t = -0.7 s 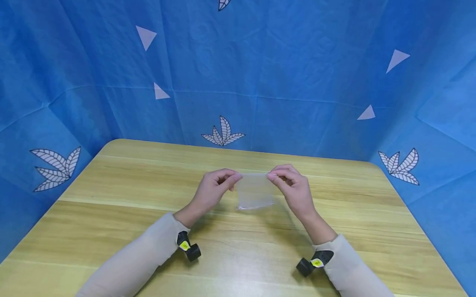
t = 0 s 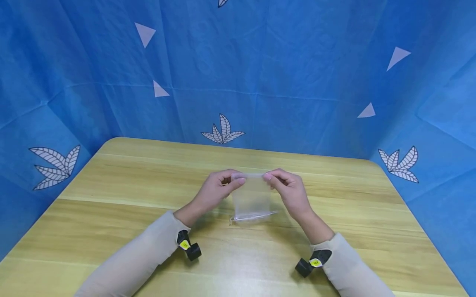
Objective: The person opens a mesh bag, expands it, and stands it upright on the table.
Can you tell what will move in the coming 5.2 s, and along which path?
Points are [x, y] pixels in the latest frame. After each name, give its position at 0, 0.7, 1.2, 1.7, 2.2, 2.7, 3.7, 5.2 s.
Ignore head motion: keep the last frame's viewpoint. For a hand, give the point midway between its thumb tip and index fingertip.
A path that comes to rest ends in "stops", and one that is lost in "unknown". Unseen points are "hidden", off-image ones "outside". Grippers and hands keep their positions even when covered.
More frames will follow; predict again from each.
translucent white drawstring mesh bag: [251, 196] [252, 205] stops
right hand: [266, 177] [260, 183] [258, 185] [257, 184] [260, 179] [262, 179] [257, 188] [258, 185]

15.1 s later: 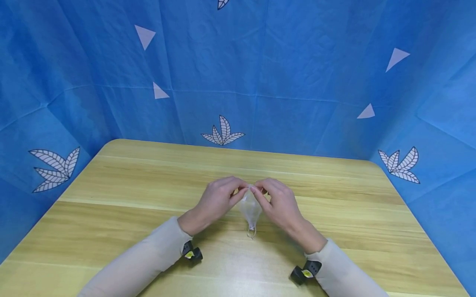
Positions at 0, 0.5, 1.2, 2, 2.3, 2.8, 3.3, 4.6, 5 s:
translucent white drawstring mesh bag: [251, 207] [253, 206] [248, 204] [253, 185] [252, 191] [250, 191] [250, 191] [254, 199] [251, 197]

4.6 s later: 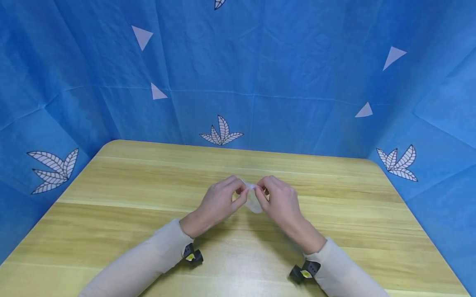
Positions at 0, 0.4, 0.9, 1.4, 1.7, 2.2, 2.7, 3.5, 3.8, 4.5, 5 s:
translucent white drawstring mesh bag: [253, 199] [250, 197] [252, 199] [249, 199] [249, 199] [250, 202] [254, 199] [248, 195] [249, 195] [253, 188] [253, 188]

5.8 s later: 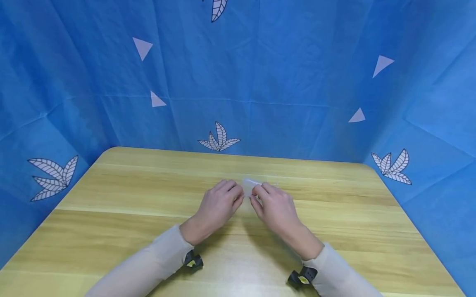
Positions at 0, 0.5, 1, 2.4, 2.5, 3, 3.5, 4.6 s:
left hand: [244, 194] [240, 189] [236, 188] [239, 188] [239, 188] [242, 193] stops

